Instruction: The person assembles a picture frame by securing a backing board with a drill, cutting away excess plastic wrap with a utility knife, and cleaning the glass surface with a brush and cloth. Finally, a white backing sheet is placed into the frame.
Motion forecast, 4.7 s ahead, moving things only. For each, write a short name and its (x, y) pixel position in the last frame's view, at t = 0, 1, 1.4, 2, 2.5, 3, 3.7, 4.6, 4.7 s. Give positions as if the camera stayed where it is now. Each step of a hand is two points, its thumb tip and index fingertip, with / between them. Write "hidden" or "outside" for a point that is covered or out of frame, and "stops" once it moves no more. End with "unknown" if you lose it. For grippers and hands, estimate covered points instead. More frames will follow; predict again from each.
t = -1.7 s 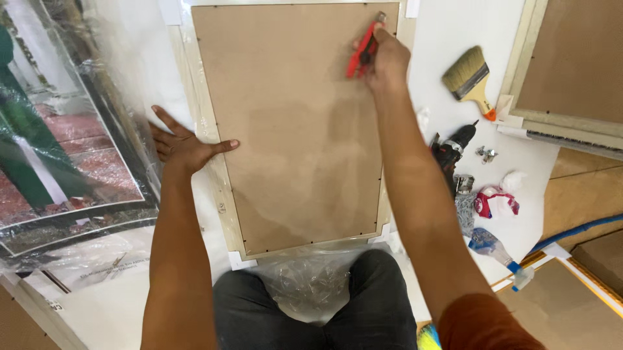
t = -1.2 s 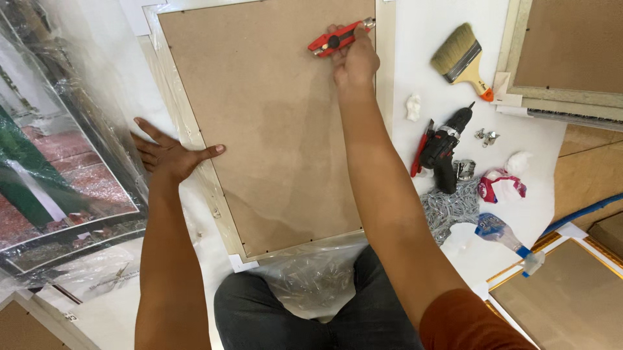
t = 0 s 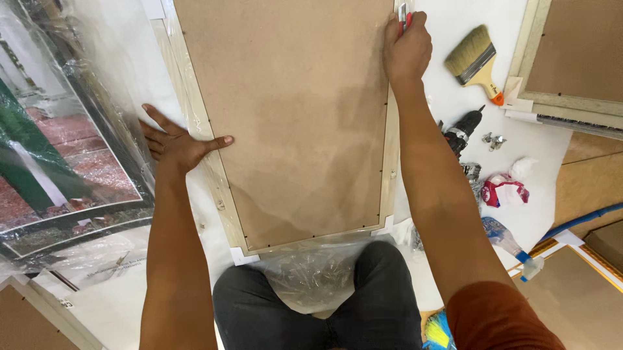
red utility knife: (405, 21) (355, 128) (356, 119) (395, 116) (390, 109) (405, 125) (359, 191) (397, 184) (392, 182)
right hand: (393, 17)/(406, 27) (374, 121)/(367, 118) (377, 111)/(367, 108) (385, 107)/(412, 101) (384, 112)/(401, 98) (395, 119)/(412, 114) (374, 182)/(366, 180) (385, 176)/(396, 175) (384, 176)/(407, 169)

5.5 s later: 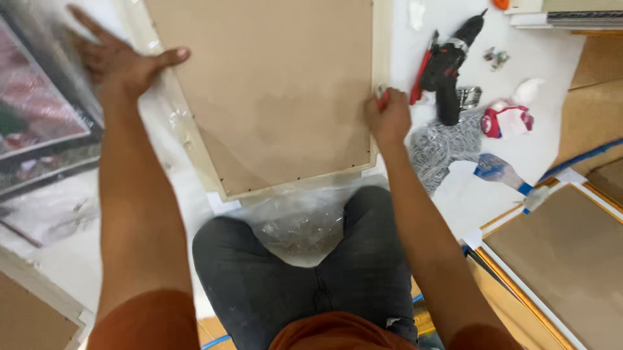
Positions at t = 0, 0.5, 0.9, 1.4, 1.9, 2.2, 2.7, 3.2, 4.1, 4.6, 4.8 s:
red utility knife: (383, 99) (299, 171) (236, 176) (233, 176) (229, 165) (237, 191) (236, 187) (238, 186) (257, 177) (256, 194) (256, 199)
left hand: (178, 58)/(65, 14) (232, 200)/(159, 186) (221, 185)/(167, 177) (223, 183)/(169, 174) (223, 184)/(170, 175) (222, 183)/(170, 175) (223, 183)/(171, 173) (225, 183)/(171, 173) (236, 195)/(166, 178) stops
right hand: (372, 100)/(385, 91) (300, 175)/(300, 165) (233, 181)/(246, 175) (229, 178)/(244, 173) (221, 174)/(233, 175) (220, 180)/(221, 184) (225, 180)/(222, 180) (227, 171)/(228, 179) (257, 187)/(254, 182) (255, 205)/(252, 184) (253, 213)/(247, 191)

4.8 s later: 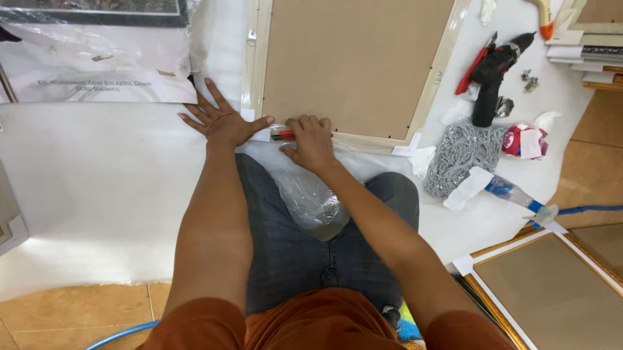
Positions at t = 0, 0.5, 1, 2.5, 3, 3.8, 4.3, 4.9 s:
red utility knife: (291, 135) (288, 135) (358, 123) (339, 149) (405, 137) (407, 138) (396, 147) (390, 154)
right hand: (282, 150)/(286, 123) (283, 148)/(289, 125) (354, 128)/(356, 123) (340, 155)/(344, 133) (406, 137)/(407, 134) (396, 149)/(405, 136) (385, 162)/(396, 138) (386, 161)/(394, 144)

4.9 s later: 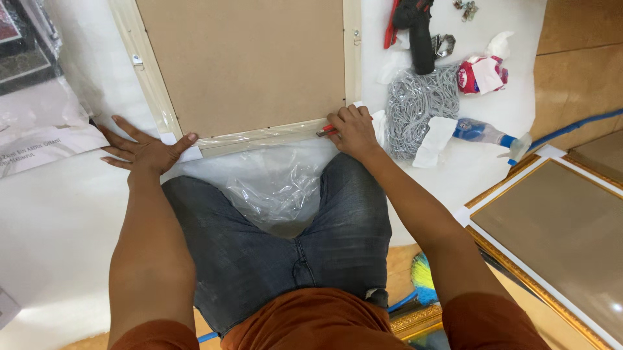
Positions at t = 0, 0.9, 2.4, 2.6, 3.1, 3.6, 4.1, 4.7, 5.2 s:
red utility knife: (330, 130) (308, 108) (341, 96) (342, 96) (359, 107) (265, 141) (299, 106) (346, 65) outside
left hand: (197, 138)/(113, 120) (188, 130)/(106, 119) (185, 134)/(102, 119) (183, 132)/(99, 117) (185, 132)/(99, 116) (178, 126)/(99, 114) (173, 123)/(101, 115) (174, 127)/(96, 112) outside
right hand: (329, 138)/(329, 119) (327, 102)/(321, 102) (336, 96)/(351, 95) (337, 96)/(351, 96) (344, 100)/(351, 102) (259, 136)/(259, 123) (292, 97)/(295, 96) (334, 62)/(337, 59) outside

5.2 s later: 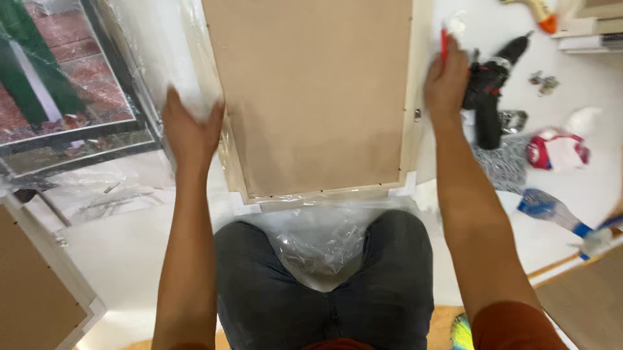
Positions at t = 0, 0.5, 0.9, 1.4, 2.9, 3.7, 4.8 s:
red utility knife: (444, 49) (448, 34) (444, 36) (446, 36) (361, 191) (353, 197) (361, 193)
right hand: (441, 55)/(455, 36) (442, 39)/(461, 21) (438, 41)/(455, 22) (440, 39)/(457, 21) (364, 202)/(366, 193) (359, 205)/(351, 191) (360, 198)/(358, 187)

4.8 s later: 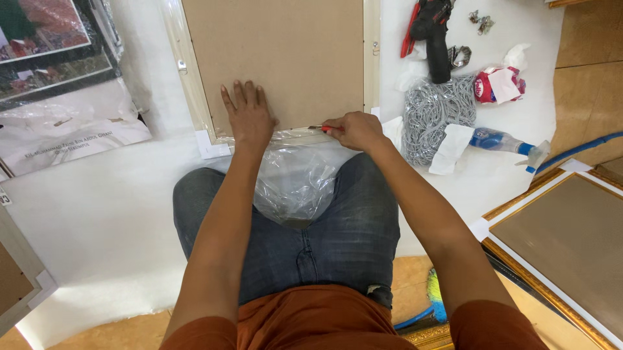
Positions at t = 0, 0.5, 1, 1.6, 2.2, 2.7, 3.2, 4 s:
red utility knife: (328, 129) (330, 125) (329, 130) (327, 132) (392, 122) (401, 132) stops
brown backing board: (277, 44) (277, 44) (277, 44) (277, 44) (277, 44) (273, 34) (282, 29) (289, 25)
left hand: (276, 121)/(257, 86) (283, 122)/(265, 82) (301, 131)/(296, 86) (304, 126)/(303, 88) (308, 122)/(313, 107) (311, 122)/(316, 108) (252, 125)/(207, 108) (221, 197)/(224, 185)
right hand: (328, 132)/(325, 124) (330, 130)/(328, 122) (331, 132)/(328, 125) (331, 136)/(327, 125) (387, 126)/(396, 114) (361, 101)/(362, 107) (371, 98)/(367, 95) (400, 144)/(392, 136)

